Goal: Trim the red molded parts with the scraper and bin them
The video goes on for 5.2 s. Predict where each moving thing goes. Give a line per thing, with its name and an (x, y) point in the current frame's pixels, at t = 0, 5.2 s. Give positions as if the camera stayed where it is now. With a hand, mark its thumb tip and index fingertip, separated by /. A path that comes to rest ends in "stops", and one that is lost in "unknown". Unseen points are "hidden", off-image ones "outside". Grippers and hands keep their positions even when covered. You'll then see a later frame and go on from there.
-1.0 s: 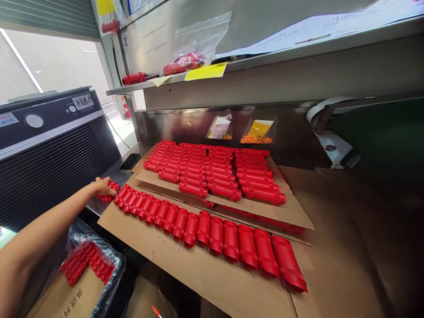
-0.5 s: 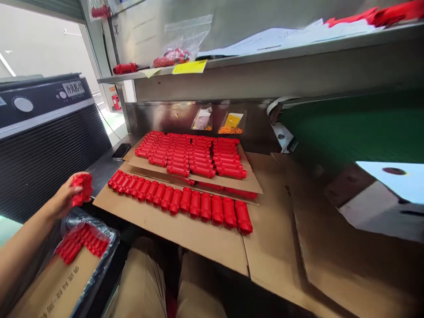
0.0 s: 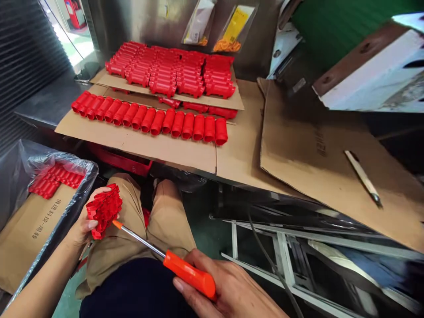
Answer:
red molded four-tube part: (92, 105) (97, 113)
left hand: (95, 222)/(108, 188) (109, 111)/(100, 102)

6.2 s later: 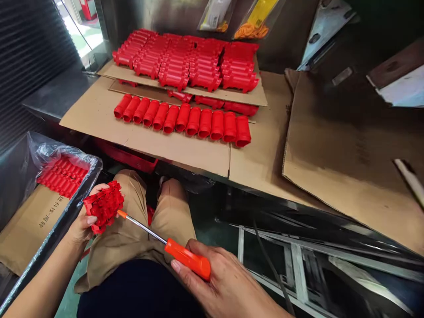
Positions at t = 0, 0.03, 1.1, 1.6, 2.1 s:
orange air blow gun: (185, 257) (185, 258) (166, 219) (166, 234) (161, 251)
red molded four-tube part: (104, 207) (103, 207) (87, 215) (81, 210) (86, 210)
left hand: (97, 218)/(109, 187) (97, 218)/(109, 187) (65, 238)/(99, 188) (60, 230)/(92, 180) (68, 227)/(95, 184)
right hand: (174, 257)/(190, 277) (172, 258)/(189, 277) (157, 223)/(172, 236) (159, 237)/(174, 247) (153, 255)/(168, 259)

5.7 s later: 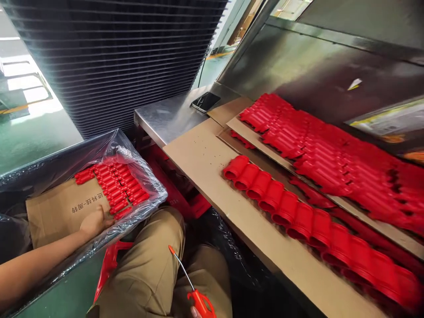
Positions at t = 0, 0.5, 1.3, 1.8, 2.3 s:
orange air blow gun: hidden (204, 317) (206, 317) outside outside
red molded four-tube part: (252, 180) (252, 180) (245, 175) (231, 174) (227, 244)
left hand: (115, 218)/(112, 213) (140, 207)/(125, 211) (277, 196)/(249, 156) (241, 183)/(238, 161) (267, 286)/(233, 205)

